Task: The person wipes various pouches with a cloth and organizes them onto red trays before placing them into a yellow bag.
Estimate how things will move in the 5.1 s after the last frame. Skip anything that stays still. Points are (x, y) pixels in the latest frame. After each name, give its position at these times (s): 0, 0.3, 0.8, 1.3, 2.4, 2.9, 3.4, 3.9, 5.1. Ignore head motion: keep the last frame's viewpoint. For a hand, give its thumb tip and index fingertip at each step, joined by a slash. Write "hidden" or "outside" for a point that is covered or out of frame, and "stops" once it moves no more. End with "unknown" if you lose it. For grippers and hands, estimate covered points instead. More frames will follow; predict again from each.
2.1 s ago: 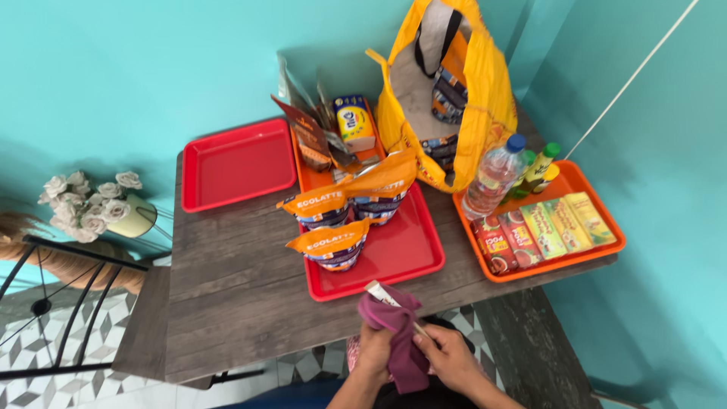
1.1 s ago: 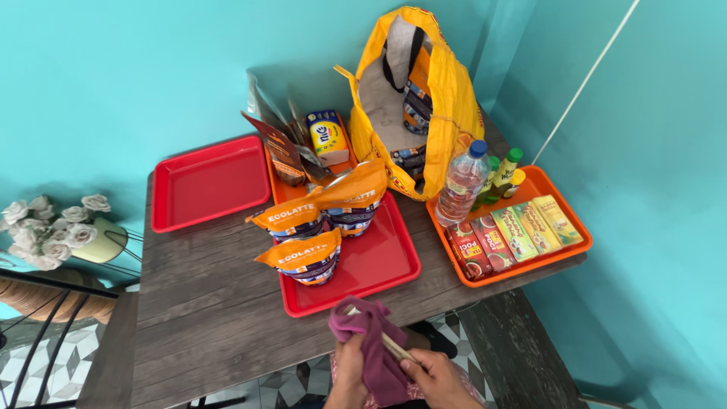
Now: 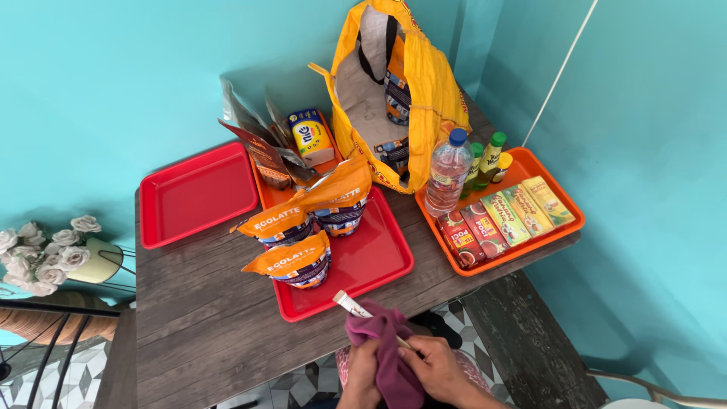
purple cloth: (386, 349) (358, 335) (399, 350) (399, 356) (332, 337) (414, 361) (389, 353) (383, 339) (372, 350)
white and tan stick sachets: (366, 316) (380, 336) (388, 308) (373, 316) (383, 338) (380, 318) (362, 325) (376, 323) (426, 347)
left hand: (382, 335)/(386, 318) (350, 322)/(358, 305) (404, 350)/(399, 324) (399, 346)/(396, 326) (312, 316)/(318, 306) (417, 353)/(411, 335) (390, 336)/(387, 321) (387, 323)/(384, 309) (372, 351)/(376, 344)
right hand: (400, 351)/(402, 353) (398, 356)/(406, 364) (410, 342)/(407, 349) (407, 349)/(407, 352) (412, 365)/(416, 373) (416, 357)/(408, 350) (404, 361)/(413, 365) (407, 358)/(413, 366) (441, 325)/(445, 326)

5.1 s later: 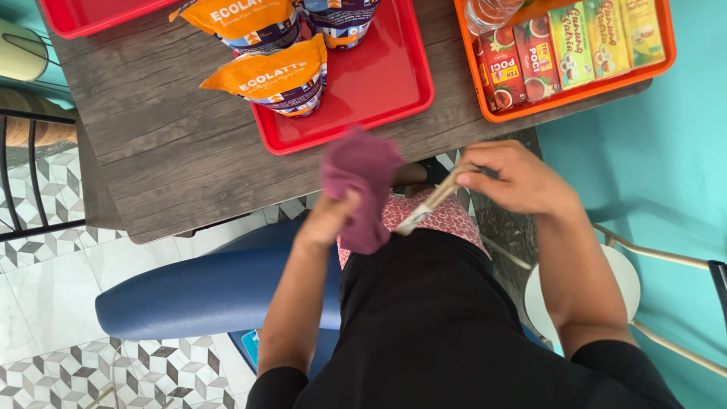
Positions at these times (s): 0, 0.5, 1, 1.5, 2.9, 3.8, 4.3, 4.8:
purple cloth: (360, 185) (389, 188) (384, 170) (377, 170) (367, 166) (394, 182) (383, 192) (363, 210)
white and tan stick sachets: (434, 200) (382, 148) (395, 175) (406, 193) (408, 201) (407, 184) (395, 192) (394, 219)
left hand: (361, 189)/(364, 178) (399, 179)/(388, 149) (403, 173)/(392, 155) (387, 163)/(377, 146) (375, 160)/(368, 139) (414, 187)/(404, 165) (396, 192)/(383, 169) (374, 204)/(364, 184)
right hand: (460, 178)/(462, 178) (430, 181)/(428, 179) (417, 207)/(415, 203) (413, 210)/(408, 200) (412, 216)/(411, 212) (418, 212)/(413, 209) (409, 223)/(413, 227) (402, 234)/(400, 230)

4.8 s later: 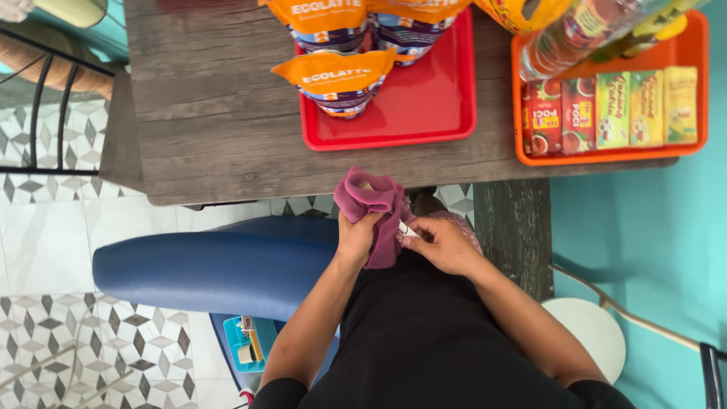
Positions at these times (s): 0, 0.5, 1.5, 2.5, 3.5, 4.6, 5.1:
purple cloth: (373, 211) (370, 202) (410, 151) (442, 145) (456, 169) (448, 159) (478, 145)
white and tan stick sachets: (401, 225) (397, 218) (446, 142) (438, 135) (446, 158) (464, 150) (483, 111)
left hand: (384, 208)/(378, 186) (383, 200)/(370, 181) (420, 138)/(398, 133) (455, 134)/(425, 127) (455, 157)/(440, 150) (457, 148)/(433, 142) (502, 145)/(480, 136)
right hand: (405, 241)/(404, 238) (400, 230)/(396, 223) (457, 150)/(438, 153) (471, 139)/(468, 147) (479, 158)/(494, 165) (484, 152)/(494, 160) (484, 111)/(473, 110)

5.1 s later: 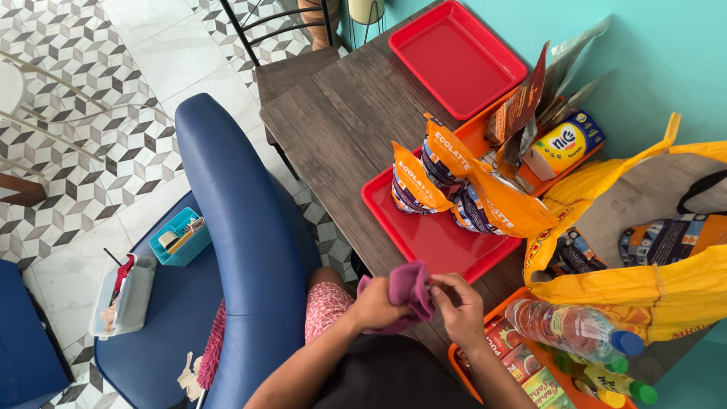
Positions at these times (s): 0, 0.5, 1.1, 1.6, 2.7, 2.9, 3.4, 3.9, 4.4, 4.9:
purple cloth: (407, 295) (407, 304) (402, 300) (399, 299) (393, 293) (387, 292) (398, 298) (390, 289) (399, 297) (386, 301)
white and tan stick sachets: (433, 287) (432, 292) (428, 293) (434, 290) (407, 303) (403, 306) (429, 297) (413, 305) stops
left hand: (414, 313)/(414, 294) (416, 321)/(411, 307) (412, 315)/(409, 300) (407, 316)/(403, 296) (402, 303)/(402, 289) (397, 299)/(399, 288) (406, 312)/(406, 289) (399, 295)/(400, 279) (402, 305)/(406, 292) (388, 308)/(388, 296)
right hand: (434, 289)/(430, 279) (428, 298)/(429, 294) (425, 297)/(425, 292) (445, 284)/(448, 281) (408, 311)/(414, 305) (400, 319)/(408, 306) (418, 300)/(420, 294) (408, 313)/(412, 300) (422, 314)/(413, 282) (415, 321)/(407, 295)

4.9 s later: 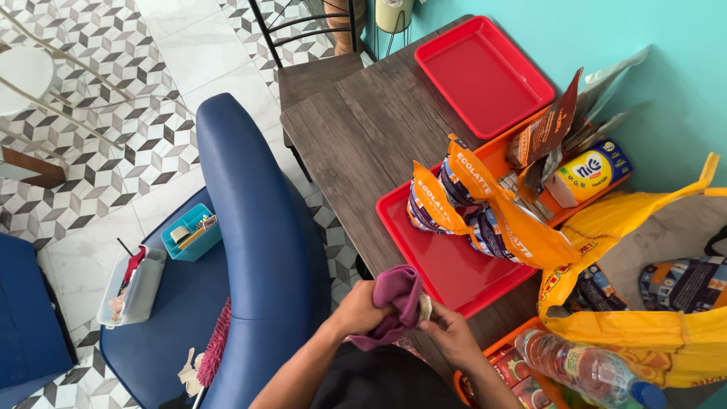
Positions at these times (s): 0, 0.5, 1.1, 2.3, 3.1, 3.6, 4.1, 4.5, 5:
purple cloth: (394, 302) (412, 299) (402, 295) (368, 274) (394, 246) (383, 112) (411, 136) (405, 127) (402, 123)
white and tan stick sachets: (424, 307) hidden hidden (422, 294) (419, 265) (425, 200) (492, 162) (523, 189) (514, 183)
left hand: (395, 309)/(396, 297) (415, 321)/(421, 285) (404, 306)/(406, 293) (373, 264)/(373, 254) (404, 251)/(408, 241) (389, 120)/(392, 109) (403, 147)/(426, 137) (403, 137)/(414, 130) (401, 133)/(412, 122)
right hand: (420, 324)/(415, 298) (414, 317)/(411, 307) (403, 321)/(400, 303) (430, 298)/(418, 296) (405, 269)/(404, 262) (418, 215)/(432, 197) (492, 179)/(505, 166) (525, 204)/(525, 202) (500, 188)/(516, 193)

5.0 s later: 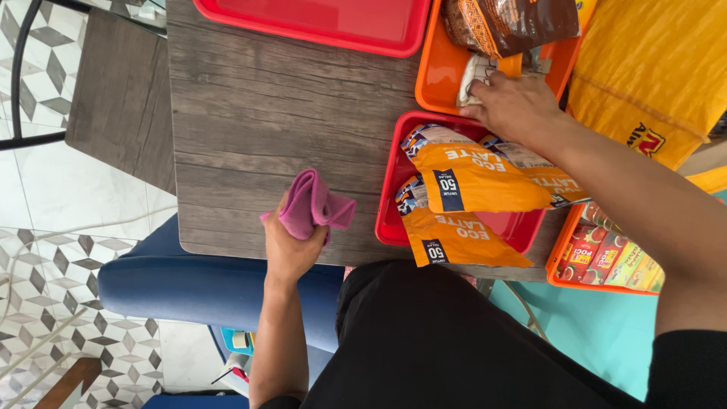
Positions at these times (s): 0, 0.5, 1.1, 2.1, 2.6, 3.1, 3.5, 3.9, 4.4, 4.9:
purple cloth: (311, 206) (317, 196) (315, 199) (313, 210) (325, 212) (380, 244) (426, 270) (440, 283) (446, 281) (484, 285)
white and tan stick sachets: (471, 89) (460, 109) (458, 99) (443, 90) (471, 92) (471, 92) (471, 92) (471, 92) (471, 92) hidden
left hand: (326, 218)/(316, 189) (330, 210)/(319, 184) (330, 212)/(318, 190) (328, 224)/(315, 198) (335, 218)/(316, 199) (385, 245)/(376, 218) (416, 266)/(406, 252) (431, 284)/(419, 271) (437, 280)/(425, 266) (495, 289)/(476, 265)
right hand: (463, 114)/(477, 90) (480, 125)/(485, 117) (473, 109)/(478, 96) (453, 125)/(447, 95) (607, 116)/(606, 61) outside outside outside outside unknown

